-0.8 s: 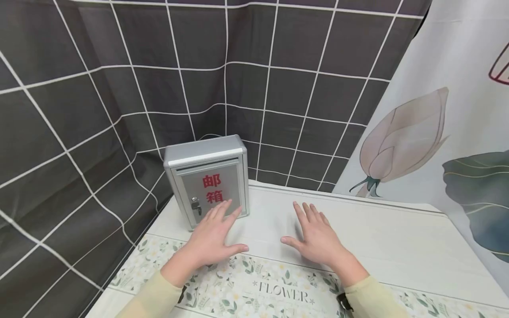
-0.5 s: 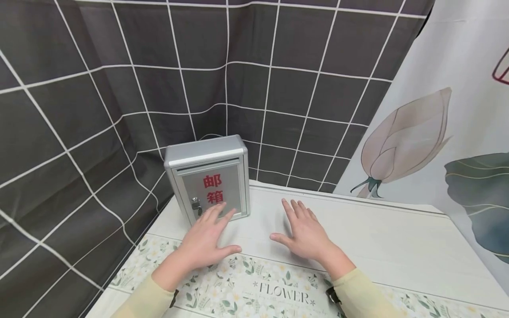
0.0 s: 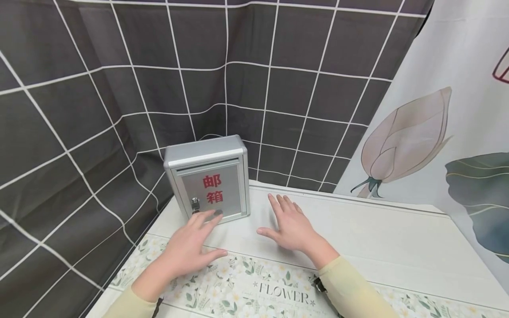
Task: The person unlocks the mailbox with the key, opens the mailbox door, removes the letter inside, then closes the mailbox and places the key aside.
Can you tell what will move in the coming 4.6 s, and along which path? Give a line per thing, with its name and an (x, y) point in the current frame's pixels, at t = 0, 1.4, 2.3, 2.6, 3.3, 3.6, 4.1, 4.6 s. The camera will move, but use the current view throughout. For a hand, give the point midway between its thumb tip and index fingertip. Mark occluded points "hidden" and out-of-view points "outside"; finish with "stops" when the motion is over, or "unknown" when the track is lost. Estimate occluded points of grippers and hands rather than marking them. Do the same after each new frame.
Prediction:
silver metal mailbox: (209, 182) (209, 182) (209, 181) (208, 182) (214, 182) (223, 181) (245, 181) (271, 184)
left hand: (227, 233) (184, 212) (181, 196) (181, 196) (188, 195) (195, 194) (216, 190) (240, 191)
right hand: (267, 211) (247, 195) (246, 180) (246, 180) (254, 182) (263, 183) (285, 187) (310, 194)

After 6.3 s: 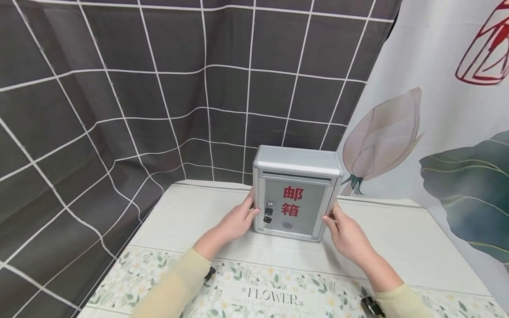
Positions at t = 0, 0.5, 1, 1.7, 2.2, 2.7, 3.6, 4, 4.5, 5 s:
right hand: (331, 208) (331, 207) (327, 212) (329, 223) (306, 231) (283, 223) (271, 216) stops

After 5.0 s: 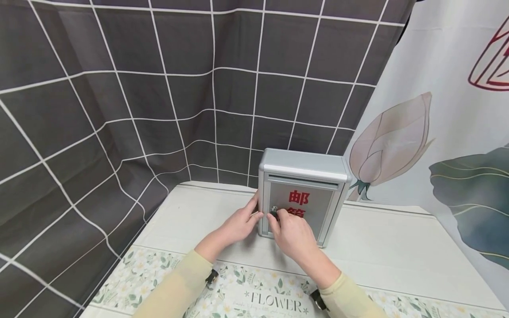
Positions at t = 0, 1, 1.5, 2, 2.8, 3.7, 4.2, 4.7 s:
bunch of black-headed keys: (274, 214) (275, 213) (274, 218) (273, 221) (272, 223) (274, 233) (279, 245) (288, 258)
right hand: (277, 220) (275, 219) (273, 220) (272, 218) (271, 219) (272, 230) (277, 241) (288, 256)

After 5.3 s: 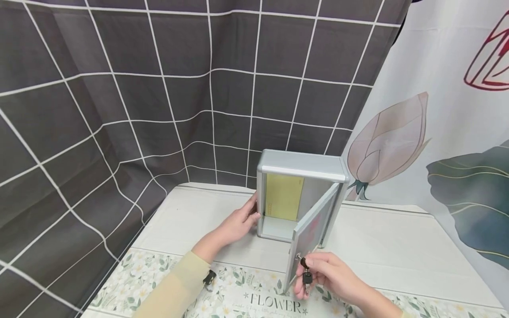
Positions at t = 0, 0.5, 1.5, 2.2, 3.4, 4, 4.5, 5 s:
bunch of black-headed keys: (306, 272) (323, 280) (353, 288) (358, 285) stops
left hand: (263, 202) (263, 201) (263, 202) (263, 201) (268, 199) (288, 205) (287, 205) (286, 201)
right hand: (306, 272) (324, 280) (353, 288) stops

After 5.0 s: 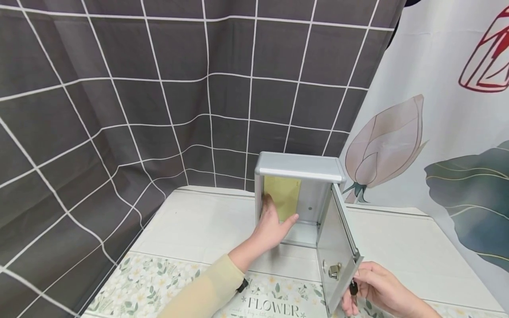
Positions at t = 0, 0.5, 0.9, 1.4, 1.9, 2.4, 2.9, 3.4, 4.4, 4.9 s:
yellow envelope: (282, 198) (284, 198) (286, 198) (292, 201) (300, 202) (300, 206) (299, 211) (282, 218) (237, 213) (219, 205)
left hand: (284, 203) (284, 202) (284, 201) (284, 202) (293, 207) (298, 208) (296, 214) (278, 221) (235, 215) (217, 207)

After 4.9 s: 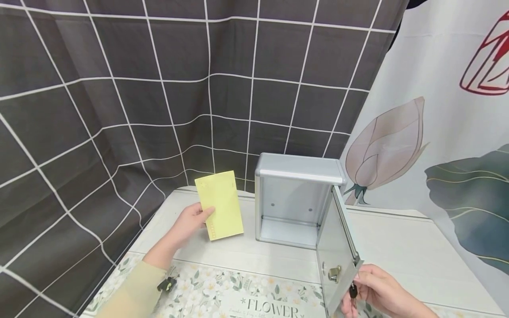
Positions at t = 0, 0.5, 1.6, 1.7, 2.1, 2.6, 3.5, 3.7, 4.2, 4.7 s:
yellow envelope: (220, 206) (214, 210) (210, 222) stops
left hand: (217, 208) (211, 212) (198, 222) (196, 221) (197, 221) (213, 208) (255, 202) (258, 198) stops

